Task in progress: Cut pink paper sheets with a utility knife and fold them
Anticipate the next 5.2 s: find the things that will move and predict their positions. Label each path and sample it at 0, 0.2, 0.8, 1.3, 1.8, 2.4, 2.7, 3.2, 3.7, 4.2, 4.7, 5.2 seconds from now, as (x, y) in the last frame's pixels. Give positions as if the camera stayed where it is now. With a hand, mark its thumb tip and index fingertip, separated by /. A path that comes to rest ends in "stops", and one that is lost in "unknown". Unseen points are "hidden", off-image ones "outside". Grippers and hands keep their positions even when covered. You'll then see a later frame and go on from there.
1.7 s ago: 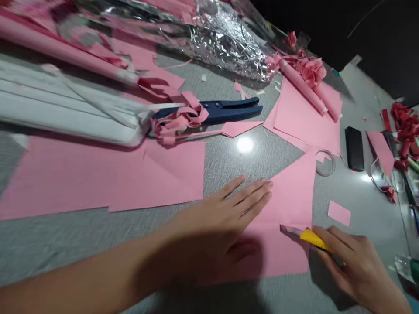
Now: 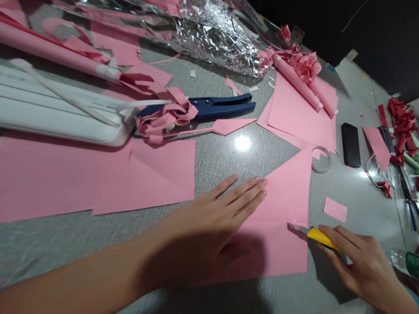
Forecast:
yellow utility knife: (319, 236) (321, 237) (324, 237) (328, 238) (332, 238) (336, 238) (366, 235) (327, 175) (333, 185) stops
pink paper sheet with diagonal crease: (282, 201) (282, 201) (281, 201) (281, 201) (281, 201) (280, 201) (281, 201) (269, 175) (249, 171) (253, 172) (265, 164) (266, 169)
pink rectangular paper strip: (257, 254) (257, 254) (257, 254) (257, 254) (257, 254) (257, 254) (257, 254) (251, 222) (238, 230) (240, 228) (240, 241) (268, 166)
left hand: (255, 243)/(268, 197) (254, 242)/(268, 197) (257, 241)/(267, 196) (256, 238)/(268, 196) (257, 241)/(268, 197) (251, 237)/(269, 196) (251, 242)/(272, 195) (244, 233)/(272, 208) (262, 282)/(288, 225) (260, 288)/(287, 225) (259, 266)/(282, 251) (249, 303)/(255, 286)
right hand: (329, 244)/(315, 230) (330, 245)/(316, 230) (332, 245)/(320, 230) (337, 245)/(323, 230) (339, 246)/(327, 231) (342, 247)/(331, 231) (362, 240)/(359, 222) (320, 180)/(320, 165) (257, 176)/(242, 159) (257, 175)/(241, 160) (262, 167)/(252, 148) (273, 184)/(262, 172)

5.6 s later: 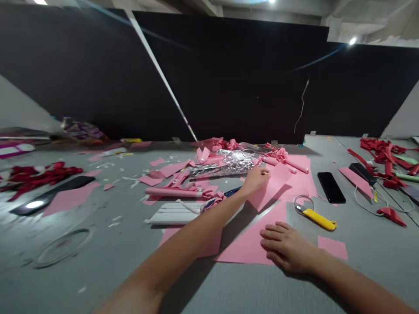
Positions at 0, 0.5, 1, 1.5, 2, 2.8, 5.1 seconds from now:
pink rectangular paper strip: (270, 187) (264, 186) (177, 164) (211, 168) (214, 172) (206, 172) (206, 172)
left hand: (276, 173)/(273, 171) (267, 165)/(266, 168) (174, 148)/(171, 144) (214, 163)/(215, 159) (222, 172)/(229, 170) (264, 271)/(262, 259) (245, 254)/(256, 251)
right hand: (267, 256)/(258, 249) (268, 255)/(258, 248) (269, 254)/(258, 245) (269, 254)/(258, 246) (269, 254)/(259, 246) (290, 219)/(281, 218) (283, 228)/(282, 233)

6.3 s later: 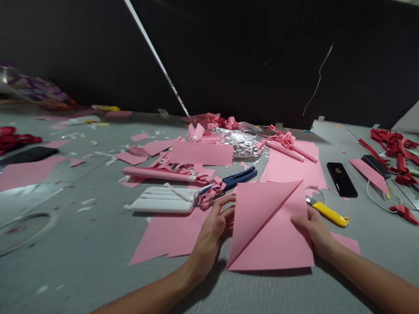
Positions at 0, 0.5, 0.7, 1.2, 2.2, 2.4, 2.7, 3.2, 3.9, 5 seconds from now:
pink paper sheet with diagonal crease: (270, 227) (270, 228) (271, 228) (268, 244) (276, 229) (277, 232) (279, 234) (280, 235) (277, 245) (276, 246)
left hand: (228, 213)/(236, 201) (250, 220)/(248, 226) (251, 220)/(252, 220) (240, 213)/(242, 220) (271, 206)/(274, 213) (271, 210)/(276, 220) (273, 213)/(280, 222) (270, 207)/(272, 222) (275, 213)/(274, 230) (273, 212)/(271, 231)
right hand: (289, 219)/(287, 214) (291, 217)/(288, 216) (290, 217)/(289, 217) (306, 234)/(291, 229) (277, 232)/(273, 228) (279, 231)/(278, 228) (279, 230)/(280, 232) (276, 230)/(278, 233) (285, 216)/(285, 236) (290, 211)/(296, 240)

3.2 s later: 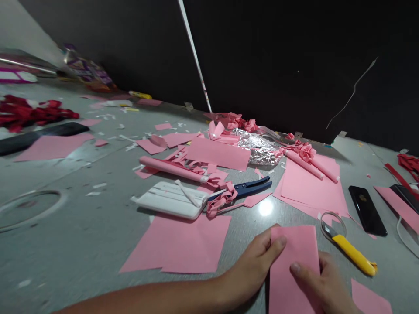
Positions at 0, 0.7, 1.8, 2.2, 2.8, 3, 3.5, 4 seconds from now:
pink paper sheet with diagonal crease: (295, 272) (293, 288) (292, 290) (290, 301) (287, 289) (285, 280) (285, 273) (285, 266)
left hand: (289, 234)/(287, 252) (294, 243)/(288, 263) (292, 240)/(285, 263) (288, 240)/(285, 260) (286, 231)/(281, 249) (280, 224)/(279, 242) (273, 215)/(270, 231) (266, 213)/(267, 225)
right hand: (291, 263)/(288, 262) (306, 250)/(301, 274) (313, 245)/(314, 283) (314, 254)/(319, 291) (306, 255)/(315, 290) (302, 266)/(316, 296) (296, 268)/(313, 296) (298, 270)/(313, 297)

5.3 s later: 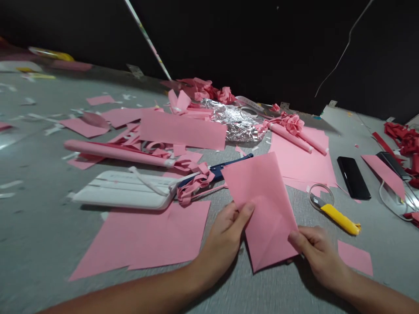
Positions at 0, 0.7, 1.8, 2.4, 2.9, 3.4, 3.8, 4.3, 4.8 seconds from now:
pink paper sheet with diagonal crease: (263, 211) (262, 213) (281, 240) (279, 248) (284, 253) (280, 254) (280, 248) (283, 239) (277, 226)
left hand: (257, 200)/(255, 217) (256, 201)/(252, 219) (276, 223)/(271, 246) (279, 231)/(270, 252) (280, 243)/(263, 258) (280, 246)/(258, 259) (277, 240)/(259, 254) (272, 225)/(268, 242) (266, 213)/(264, 229)
right hand: (288, 231)/(300, 259) (286, 246)/(289, 268) (295, 230)/(306, 256) (301, 228)/(304, 257) (309, 220)/(306, 250) (315, 214)/(301, 220) (304, 222)/(296, 236) (293, 243)/(304, 266) (286, 238)/(304, 262)

